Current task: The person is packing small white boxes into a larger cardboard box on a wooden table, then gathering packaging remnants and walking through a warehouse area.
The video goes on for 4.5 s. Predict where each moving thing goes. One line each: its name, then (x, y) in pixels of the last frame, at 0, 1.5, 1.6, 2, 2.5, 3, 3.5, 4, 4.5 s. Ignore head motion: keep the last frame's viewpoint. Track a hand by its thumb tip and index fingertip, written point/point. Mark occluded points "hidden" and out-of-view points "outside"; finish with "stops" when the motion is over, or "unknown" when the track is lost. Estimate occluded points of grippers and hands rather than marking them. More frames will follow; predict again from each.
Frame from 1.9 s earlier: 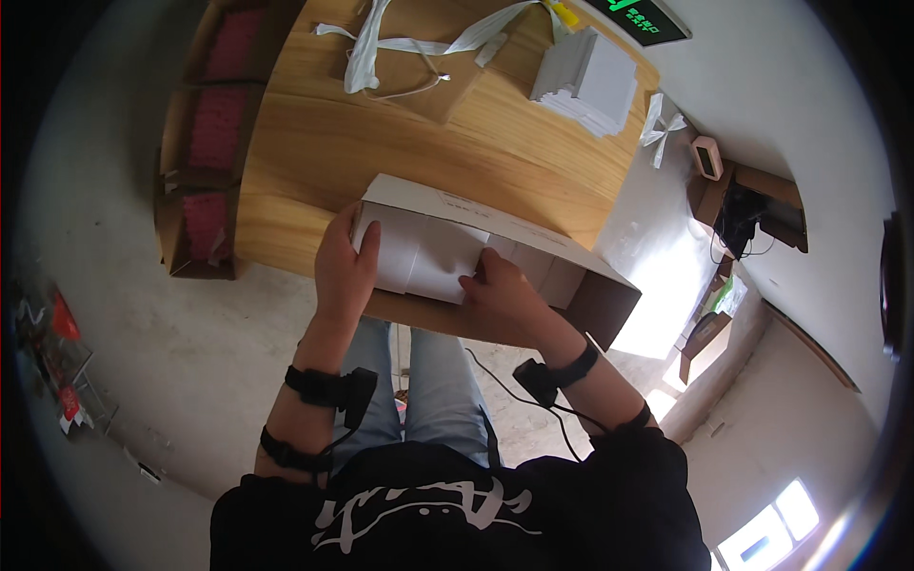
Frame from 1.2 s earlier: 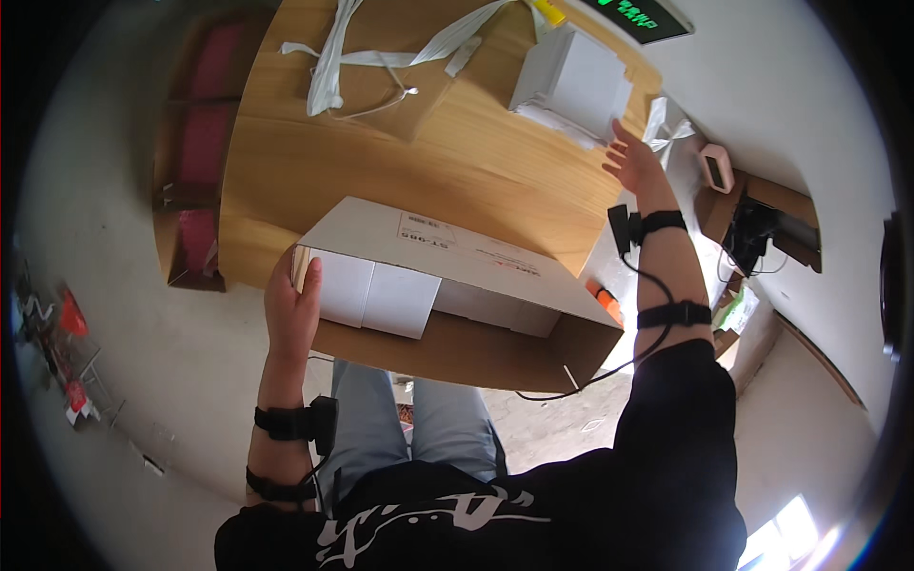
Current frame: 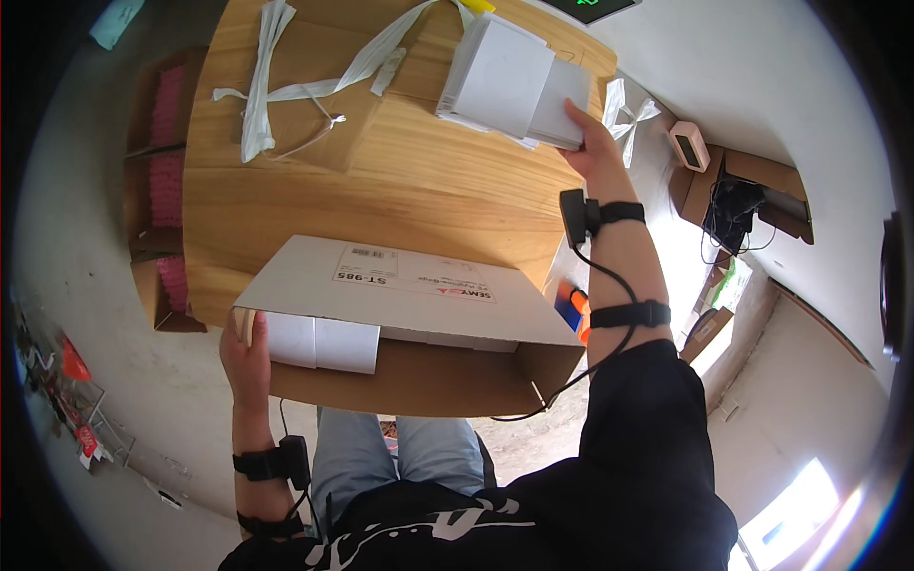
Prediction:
bunch of small white boxes: (561, 104) (402, 343) stops
bunch of small white boxes: hidden (521, 127) (521, 127) (541, 115) (547, 116) (490, 375) (462, 335) (452, 345) (452, 345)
bunch of small white boxes: hidden hidden hidden hidden hidden hidden hidden (505, 64) (554, 326)
right hand: (574, 101)/(565, 104) (458, 366)/(451, 363) (476, 338)/(468, 337) (538, 116)/(536, 123) (556, 119)/(551, 120) (508, 379)/(495, 359) (471, 340)/(485, 311) (483, 92)/(565, 68) (559, 338)/(561, 261)

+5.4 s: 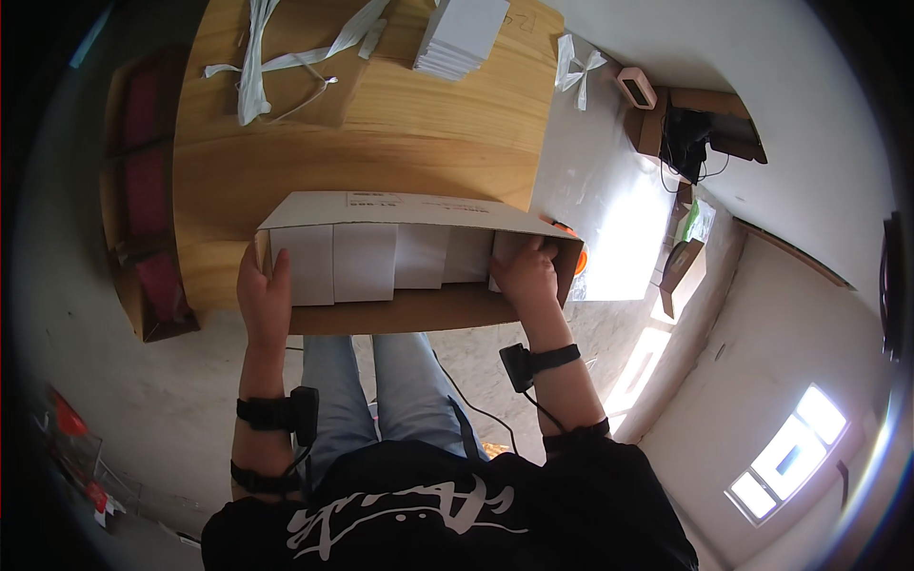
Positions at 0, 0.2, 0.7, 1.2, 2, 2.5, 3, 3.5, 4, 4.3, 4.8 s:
long open cardboard box: (416, 263) (414, 262) (416, 254) (405, 251) (416, 260) (417, 254) (404, 247) (401, 251) (413, 255) stops
bunch of small white boxes: (473, 26) (473, 26) (473, 26) (468, 14) (515, 257) (506, 256) (497, 255) (497, 255) hidden hidden hidden
bunch of small white boxes: hidden hidden hidden hidden (465, 27) (465, 27) (463, 14) (517, 88) (492, 268) (486, 261) (514, 257)
right hand: (492, 264)/(544, 232) (494, 265)/(547, 235) (500, 259)/(505, 246) (440, 26)/(498, 11) (506, 266)/(548, 247) (492, 269)/(509, 258) (426, 30)/(504, 10) (515, 113)/(524, 69) (482, 285)/(507, 239) (474, 278)/(525, 226) (497, 272)/(551, 236)

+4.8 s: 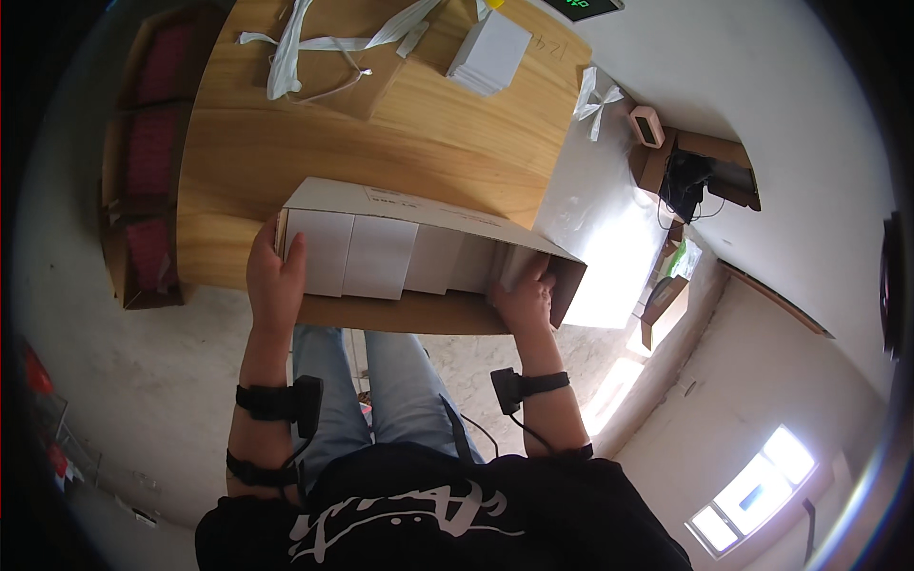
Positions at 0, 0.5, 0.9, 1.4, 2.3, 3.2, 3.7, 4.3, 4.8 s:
long open cardboard box: (427, 258) (427, 259) (422, 257) (409, 249) (425, 259) (426, 260) (425, 259) (427, 253) (420, 247)
bunch of small white boxes: (494, 51) (494, 51) (494, 51) (489, 43) (489, 274) (480, 269) stops
right hand: (497, 287)/(553, 258) (506, 278)/(506, 271) (511, 164)/(524, 156) (462, 56)/(530, 39) (477, 297)/(515, 254) (461, 271)/(504, 257) (460, 280)/(516, 256) (449, 292)/(459, 291) (470, 64)/(531, 50)

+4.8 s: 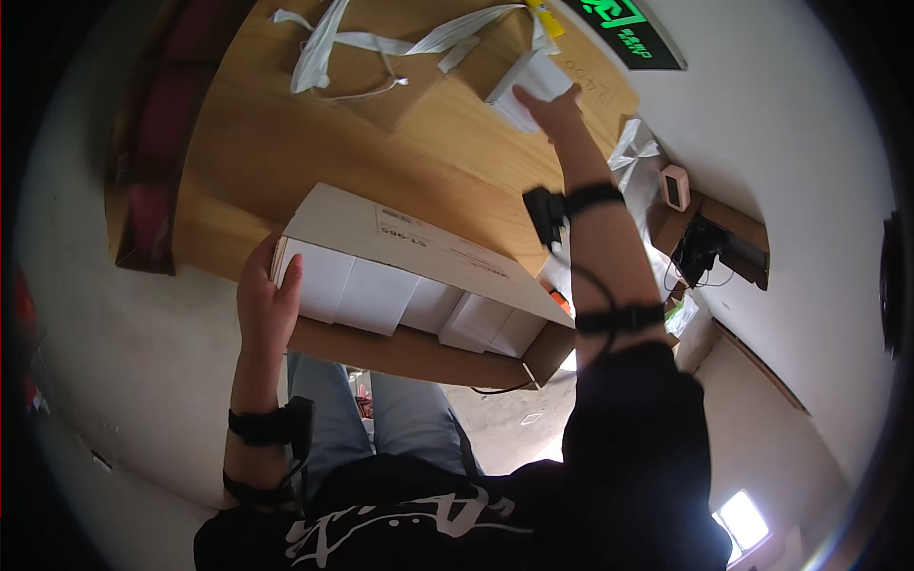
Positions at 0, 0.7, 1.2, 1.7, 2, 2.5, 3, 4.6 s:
long open cardboard box: (424, 290) (419, 291) (430, 292) (430, 295) (431, 294) (427, 293) (406, 288) (424, 294)
bunch of small white boxes: (534, 90) (563, 274) (451, 313) (442, 308) stops
bunch of small white boxes: hidden (523, 94) (523, 94) (523, 94) (523, 94) (523, 94) (523, 84) (475, 264)
left hand: (300, 254)/(290, 235) (296, 256)/(288, 235) (304, 257)/(296, 231) (305, 259)/(297, 233) (305, 257)/(295, 231) (297, 252)/(287, 229) (294, 257)/(284, 239) (220, 318)/(214, 306)
right hand: (515, 94)/(581, 91) (589, 302)/(548, 236) (429, 327)/(496, 287) (418, 320)/(494, 288) (423, 316)/(488, 280) (489, 321)/(510, 285) (484, 84)/(555, 85) (467, 334)/(535, 307)

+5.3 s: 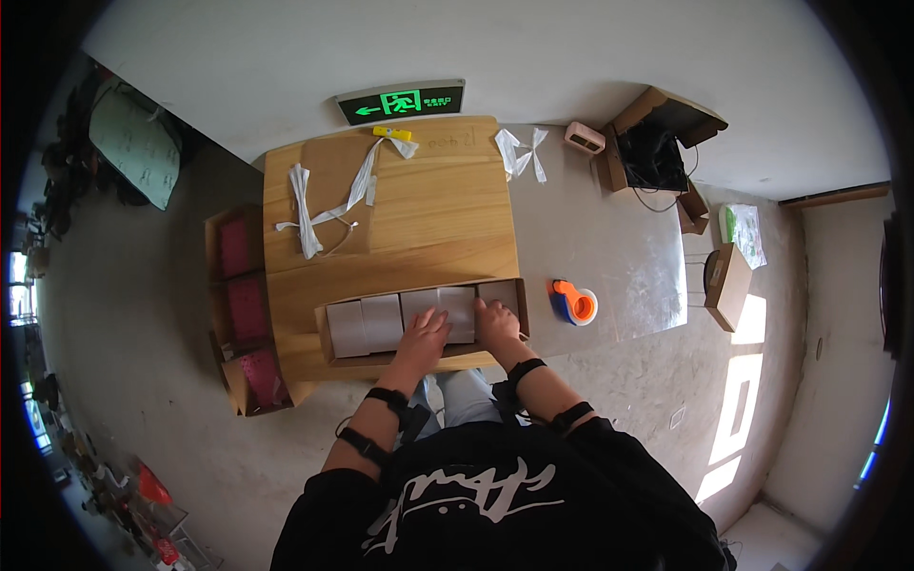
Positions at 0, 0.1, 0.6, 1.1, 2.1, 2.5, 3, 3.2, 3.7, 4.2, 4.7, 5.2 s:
long open cardboard box: (423, 321) (423, 321) (423, 321) (423, 321) (434, 323) (393, 378) (267, 485) (247, 508) (205, 462) (204, 377) (207, 366) (207, 366)
bunch of small white boxes: (420, 311) (419, 311) (409, 318) (409, 324) (467, 317) (467, 317) (467, 317) (467, 317) (467, 317) (467, 317) (467, 317) hidden
bunch of small white boxes: (457, 311) (456, 313) (449, 318) (452, 324) (502, 303) (502, 303) (502, 303) (502, 303) (502, 303) (502, 303) (502, 303) hidden
left hand: (440, 339)/(446, 327) (443, 340)/(448, 328) (432, 340)/(439, 330) (432, 343)/(441, 328) (344, 338)/(344, 346) (334, 434)/(340, 441) (278, 535)/(288, 536) (275, 554)/(287, 556) (236, 511)/(245, 513) (231, 422)/(236, 422) (247, 409)/(255, 413) (218, 460)/(221, 462)
right hand: (483, 325)/(481, 307) (474, 327)/(472, 309) (451, 334)/(445, 312) (462, 335)/(448, 324) (532, 316)/(538, 310) (484, 313)/(500, 312) (275, 421)/(289, 411) (230, 446)/(240, 437) (189, 405)/(194, 399) (188, 333)/(193, 327) (207, 326)/(207, 323) (360, 508)/(364, 510)

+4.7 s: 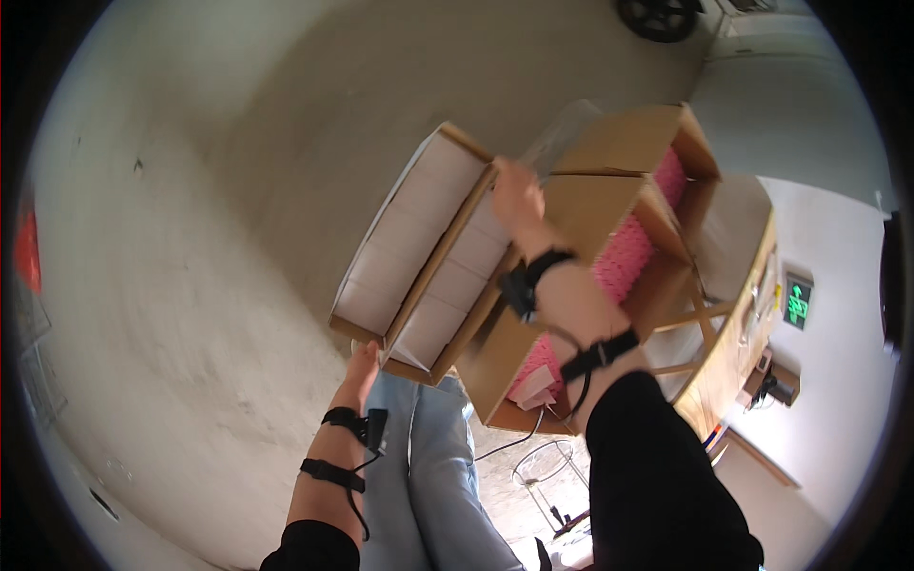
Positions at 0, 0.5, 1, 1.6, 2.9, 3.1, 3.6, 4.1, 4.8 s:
left hand: (373, 342)/(376, 352) (261, 432)/(262, 436) (499, 509)/(488, 509) (616, 495)/(609, 487) (695, 427)/(689, 426) (692, 443)/(682, 439) (621, 514)/(612, 505) (578, 525)/(563, 529) (547, 519)/(543, 508)
right hand: (505, 177)/(501, 169) (526, 550)/(529, 551) (499, 551)/(494, 550) outside (640, 503)/(637, 503) (664, 491)/(663, 487) (681, 479)/(678, 479) (684, 483)/(681, 484) (683, 500)/(680, 500)

